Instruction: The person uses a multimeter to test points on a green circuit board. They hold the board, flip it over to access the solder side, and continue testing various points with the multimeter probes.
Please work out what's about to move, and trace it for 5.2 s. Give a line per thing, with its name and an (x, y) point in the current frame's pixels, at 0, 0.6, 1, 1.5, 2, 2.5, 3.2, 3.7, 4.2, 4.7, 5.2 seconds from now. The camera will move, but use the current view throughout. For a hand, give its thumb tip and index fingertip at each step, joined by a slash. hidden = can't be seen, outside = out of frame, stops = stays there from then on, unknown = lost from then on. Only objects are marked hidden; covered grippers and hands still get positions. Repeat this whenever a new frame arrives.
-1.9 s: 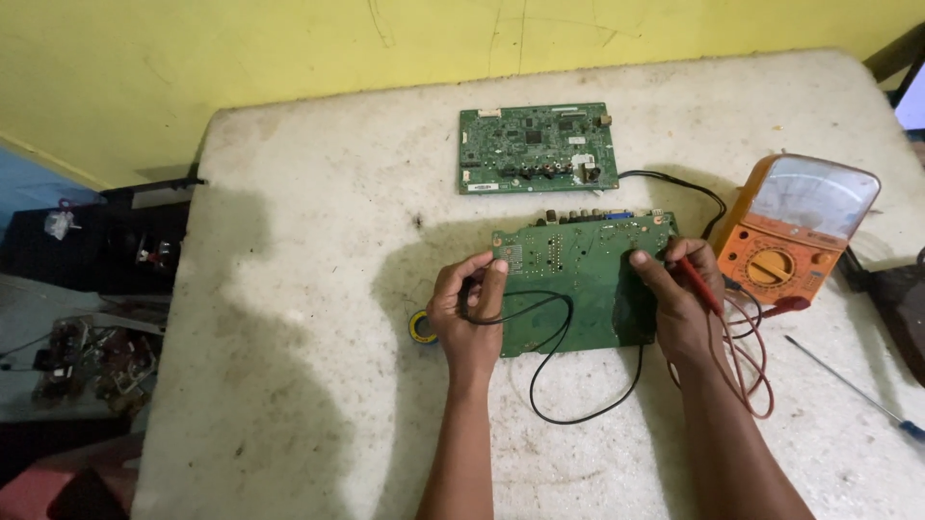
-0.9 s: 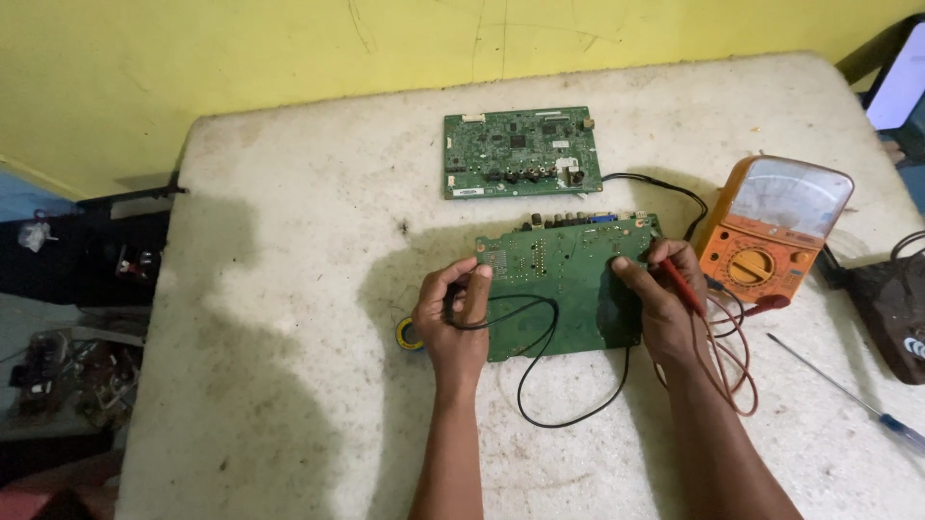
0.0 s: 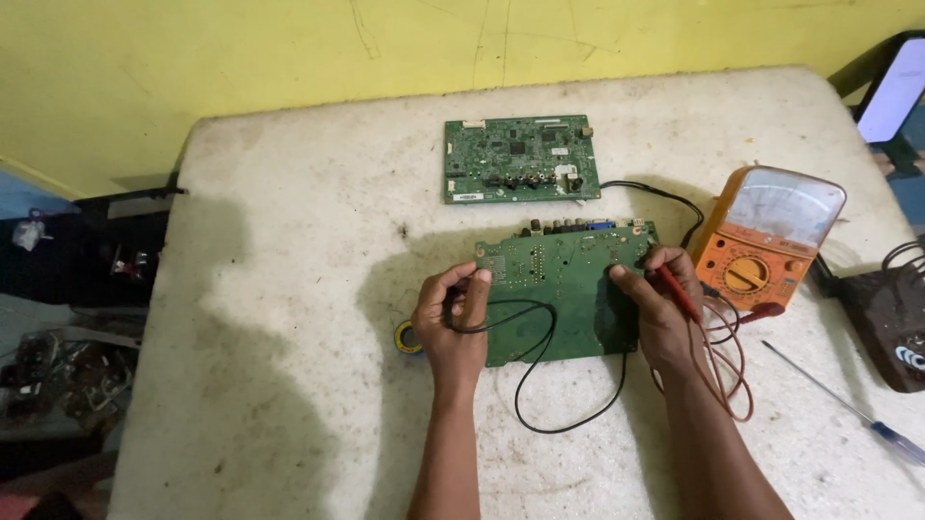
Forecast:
green circuit board with white label: (561, 295) (559, 294) (559, 295) (607, 283) (625, 254) (600, 331) (574, 248) stops
red multimeter probe with lead: (678, 292) (678, 293) (677, 293) (737, 320) (743, 310) (667, 270) (714, 297) (707, 293) stops
black multimeter probe with lead: (448, 308) (448, 307) (447, 307) (479, 307) (506, 322) (477, 332) (458, 315) stops
left hand: (487, 274)/(474, 269) (487, 276)/(474, 270) (482, 276)/(474, 270) (473, 270)/(503, 294) (538, 310)/(537, 299) (497, 313)/(490, 298) (450, 290)/(464, 265) (468, 292)/(476, 268) stops
right hand: (607, 270)/(646, 264) (612, 270)/(649, 264) (615, 268)/(652, 264) (681, 264)/(727, 277) (702, 265)/(734, 277) (708, 275)/(673, 265) (659, 281)/(694, 279) (650, 282)/(686, 277) stops

